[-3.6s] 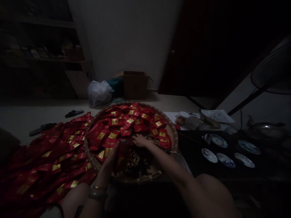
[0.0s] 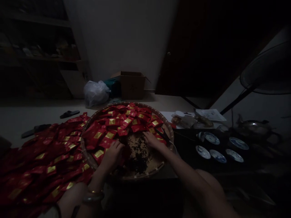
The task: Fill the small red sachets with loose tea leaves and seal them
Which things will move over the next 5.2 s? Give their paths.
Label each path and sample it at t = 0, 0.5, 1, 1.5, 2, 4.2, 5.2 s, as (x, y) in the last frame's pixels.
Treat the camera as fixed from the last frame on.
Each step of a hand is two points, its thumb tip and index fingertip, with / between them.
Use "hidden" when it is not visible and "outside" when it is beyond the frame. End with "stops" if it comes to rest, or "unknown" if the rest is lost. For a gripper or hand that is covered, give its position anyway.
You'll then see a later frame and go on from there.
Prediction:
red sachet with gold label: (121, 154) (123, 156) (127, 156) (128, 153) (129, 152) (128, 151) (132, 152)
left hand: (121, 148)/(125, 149) (122, 151)/(128, 150) (125, 152)/(130, 149) (128, 153)/(132, 152) (131, 158)/(131, 142) (130, 156)/(131, 153) (133, 161)/(136, 150)
right hand: (146, 136)/(144, 132) (141, 156)/(140, 146) (139, 162)/(135, 159) (133, 144)/(129, 139) (133, 155)/(134, 155) (137, 160)/(130, 151) (138, 145)/(133, 146)

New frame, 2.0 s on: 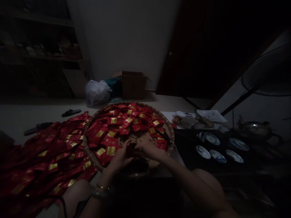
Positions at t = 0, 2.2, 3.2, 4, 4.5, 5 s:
left hand: (133, 156)/(132, 141) (132, 155)/(132, 152) (135, 160)/(137, 149) (136, 156)/(133, 149) (136, 154)/(133, 149) (137, 157)/(135, 143)
right hand: (135, 153)/(135, 154) (139, 158)/(132, 149) (140, 144)/(135, 145) (137, 147)/(133, 148) (138, 138)/(132, 139) (136, 149)/(130, 149)

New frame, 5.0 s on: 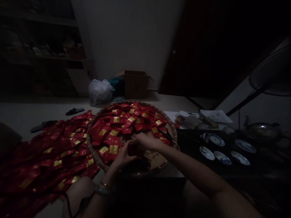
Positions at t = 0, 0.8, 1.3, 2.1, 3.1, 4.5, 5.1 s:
red sachet with gold label: (133, 149) (131, 154) (128, 149) (133, 154) (134, 158) (134, 154) (134, 157)
left hand: (139, 156)/(137, 142) (132, 152)/(132, 149) (132, 147)/(129, 140) (134, 154)/(135, 147) (134, 146)/(132, 148) (131, 150)/(132, 139) (132, 145)/(131, 146)
right hand: (138, 149)/(132, 148) (141, 143)/(135, 136) (134, 149)/(134, 148) (138, 155)/(136, 152) (133, 145)/(133, 147) stops

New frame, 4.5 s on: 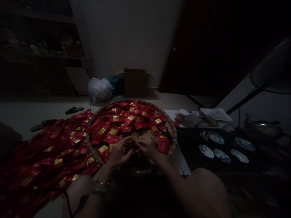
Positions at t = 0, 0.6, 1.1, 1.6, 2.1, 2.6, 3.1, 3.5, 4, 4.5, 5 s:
black handheld heat sealer: (166, 133) (166, 133) (166, 133) (166, 133) (166, 133) (155, 136) (141, 141) (141, 141) (141, 142) (141, 143) (144, 138)
left hand: (131, 149)/(132, 138) (131, 144)/(130, 145) (135, 146)/(130, 150) (138, 151)/(137, 144) (139, 153)/(137, 144) (139, 152)/(137, 143) (139, 155)/(137, 146) (139, 155)/(138, 147) (140, 155)/(139, 146) (139, 150)/(138, 145) (135, 146)/(133, 145)
right hand: (136, 144)/(134, 144) (134, 144)/(133, 144) (134, 144)/(134, 146) (134, 140)/(134, 142) (147, 131)/(147, 129) unknown

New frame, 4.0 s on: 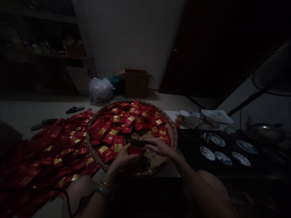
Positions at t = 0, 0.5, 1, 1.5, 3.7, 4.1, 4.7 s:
red sachet with gold label: (135, 154) (135, 154) (133, 154) (132, 153) (131, 142) (131, 142) hidden
black handheld heat sealer: (142, 143) (142, 144) (145, 139) (159, 136) (164, 138) stops
left hand: (140, 156)/(139, 147) (139, 151)/(139, 146) (135, 147)/(134, 145) (133, 143)/(134, 144) (115, 138)/(112, 134) (120, 139)/(120, 136) (133, 144)/(134, 138)
right hand: (145, 146)/(141, 145) (145, 147)/(142, 146) (147, 143)/(145, 137) (154, 137)/(153, 133) (164, 132)/(163, 130) (165, 127)/(165, 125) (144, 138)/(150, 125)

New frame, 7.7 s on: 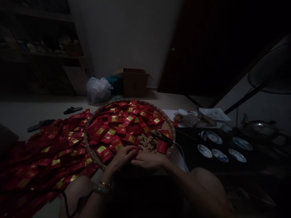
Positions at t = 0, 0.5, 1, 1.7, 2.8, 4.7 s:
red sachet with gold label: (134, 154) (131, 155) (130, 155) (134, 163) (141, 159) (120, 141)
left hand: (136, 150)/(139, 150) (135, 151)/(134, 158) (130, 144)/(134, 139) (139, 167)/(142, 160) (132, 144)/(134, 142) (116, 142)/(123, 139)
right hand: (131, 162)/(133, 169) (135, 163)/(129, 160) (131, 144)/(131, 133) (141, 138)/(140, 140) (139, 153)/(136, 147) (149, 147)/(143, 142)

